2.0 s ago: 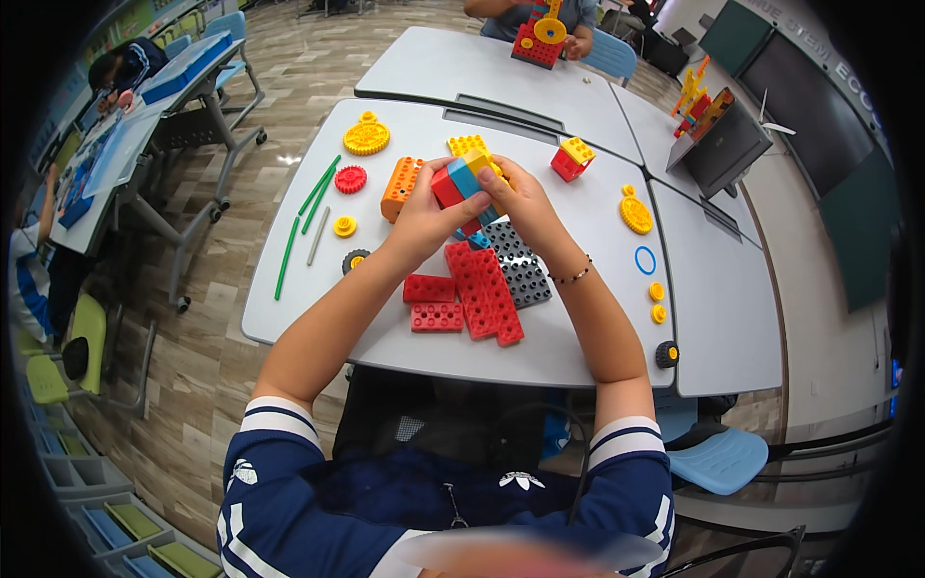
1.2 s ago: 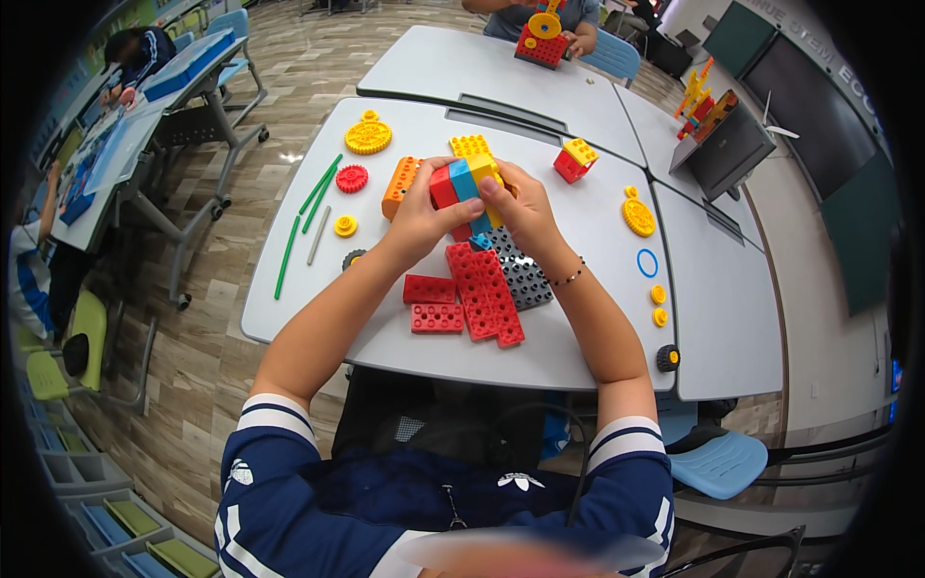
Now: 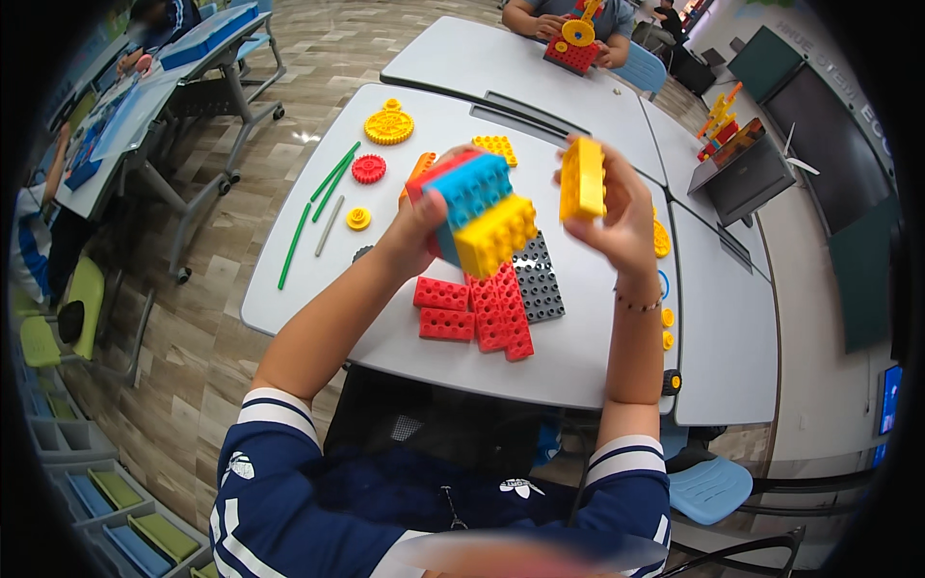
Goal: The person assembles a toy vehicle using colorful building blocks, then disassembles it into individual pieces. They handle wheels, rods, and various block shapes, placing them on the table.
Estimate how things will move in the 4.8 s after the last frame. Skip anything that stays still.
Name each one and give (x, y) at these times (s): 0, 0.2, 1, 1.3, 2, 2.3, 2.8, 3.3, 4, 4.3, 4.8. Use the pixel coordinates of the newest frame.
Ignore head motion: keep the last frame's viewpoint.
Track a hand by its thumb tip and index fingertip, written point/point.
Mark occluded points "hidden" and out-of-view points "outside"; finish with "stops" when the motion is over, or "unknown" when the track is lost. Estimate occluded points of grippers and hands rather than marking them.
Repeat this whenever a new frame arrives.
yellow 2x4 brick: (582, 179) (567, 168) (516, 188) (515, 180) (505, 180) stops
yellow 2x4 brick: (496, 236) (446, 160) (453, 161) (458, 163) (485, 184) (535, 166) (516, 182) hidden hidden hidden (519, 182)
red 2x4 brick: (434, 173) (396, 179) (411, 185) (419, 188) (436, 165) (426, 163) (412, 161) (458, 178) (470, 194) (463, 178) (474, 184)
red 2x4 brick: (437, 243) (405, 198) (416, 200) (420, 202) (444, 216) (421, 209) (431, 200) (451, 204) (480, 210) (494, 213) (585, 172)
blue 2x4 brick: (467, 182) (417, 130) (429, 135) (433, 138) (455, 155) (443, 152) (446, 149) (475, 172) (487, 179) (518, 176) (610, 148)
blue 2x4 brick: (452, 243) (414, 181) (423, 182) (428, 184) (459, 202) (455, 190) (458, 183) (481, 207) (489, 212) (528, 233) (605, 184)
left hand: (429, 195)/(481, 150) (368, 128)/(430, 116) (388, 127)/(426, 124) (395, 129)/(431, 125) (450, 157)/(455, 143) (406, 138)/(448, 134) (419, 136)/(446, 135) (463, 177)/(463, 149) (496, 224)/(475, 159) (462, 190)/(474, 146) (493, 201)/(475, 146)
right hand: (561, 227)/(573, 145) (554, 198)/(562, 140) (530, 198)/(503, 179) (507, 194)/(515, 164) (469, 211)/(489, 166) (539, 173)/(520, 157) (517, 206)/(518, 161) (467, 229)/(482, 167) (485, 249)/(494, 179) (511, 225)/(505, 161) (595, 174)/(596, 147)

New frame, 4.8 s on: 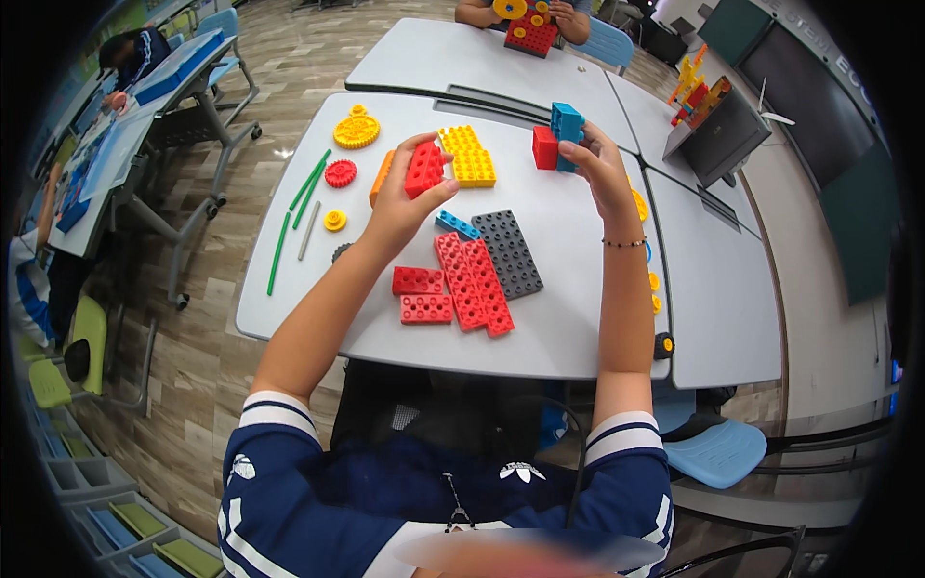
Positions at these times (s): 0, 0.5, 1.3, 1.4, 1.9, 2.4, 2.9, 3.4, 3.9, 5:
red 2x4 brick: (423, 169) (530, 171) (522, 168) stops
red 2x4 brick: (545, 147) (589, 191) (580, 195) (579, 193) (562, 194) (567, 194) (554, 180) (527, 180) (523, 177) (535, 186)
blue 2x4 brick: (567, 120) (611, 178) (598, 181) (597, 181) (585, 184) (585, 185) (608, 178) (588, 182) (576, 198) (572, 201)
blue 2x4 brick: (567, 156) (600, 201) (586, 201) (586, 202) (573, 214) (572, 214) (594, 198) (583, 199) (567, 207) (561, 206)
left hand: (455, 185)/(434, 138) (535, 179)/(524, 157) (527, 172)/(495, 159) (522, 172)/(488, 160) (571, 215)/(558, 182) (570, 209)/(563, 188) (552, 202)/(550, 164) (516, 201)/(527, 158) (512, 198)/(521, 156) (518, 205)/(524, 161)
right hand: (553, 147)/(554, 122) (602, 188)/(595, 178) (587, 188)/(588, 177) (586, 188)/(587, 176) (575, 202)/(570, 183) (573, 203)/(569, 182) (599, 184)/(599, 174) (569, 202)/(597, 179) (563, 221)/(584, 190) (558, 222)/(580, 193)

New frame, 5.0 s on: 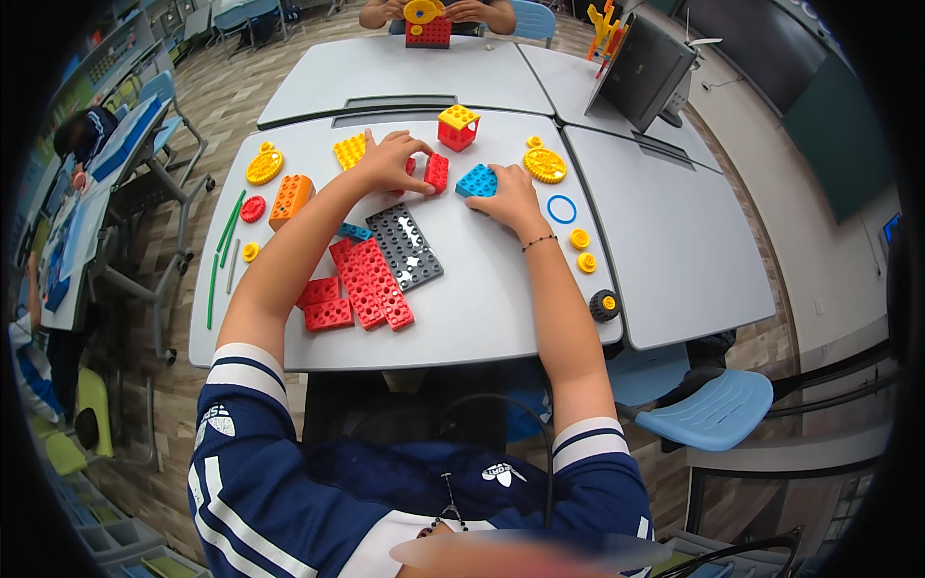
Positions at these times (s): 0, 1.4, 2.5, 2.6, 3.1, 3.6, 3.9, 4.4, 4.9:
blue 2x4 brick: (481, 178) (464, 155) (474, 164) stops
blue 2x4 brick: (473, 186) (470, 190) (438, 211) (439, 214) (500, 159) (478, 188) (478, 184) (476, 175) (476, 175)
blue 2x4 brick: hidden (458, 172) (430, 190) (430, 191) (421, 181) (422, 192) (430, 198) (473, 196) (478, 190)
left hand: (426, 196)/(426, 152) (468, 183)/(455, 173) (435, 193)/(429, 195) (437, 194)/(431, 198) (418, 172)/(418, 172) (423, 193)/(413, 175) (430, 203)/(422, 181) (391, 161)/(381, 142) (397, 189)/(398, 174)
right hand: (471, 203)/(492, 168) (474, 178)/(464, 152) (437, 204)/(433, 200) (440, 205)/(437, 205) (504, 158)/(493, 158) (477, 200)/(491, 178) (434, 225)/(439, 197) (473, 211)/(487, 195) (486, 196)/(493, 178)

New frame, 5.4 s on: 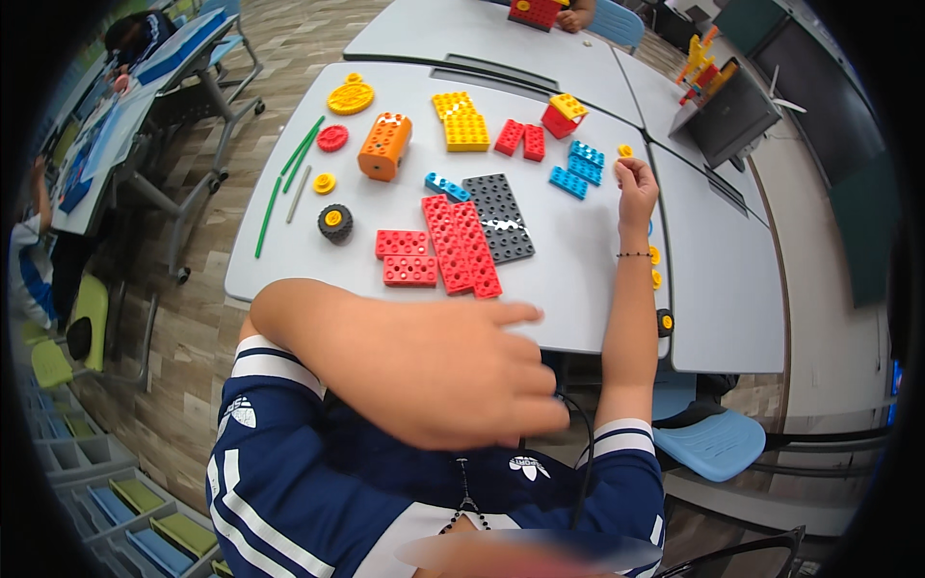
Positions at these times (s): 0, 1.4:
blue 2x4 brick: (568, 182) (587, 173)
left hand: (498, 431)/(552, 419) (469, 405)/(543, 369)
right hand: (618, 163)/(619, 161) (587, 182)/(596, 160)

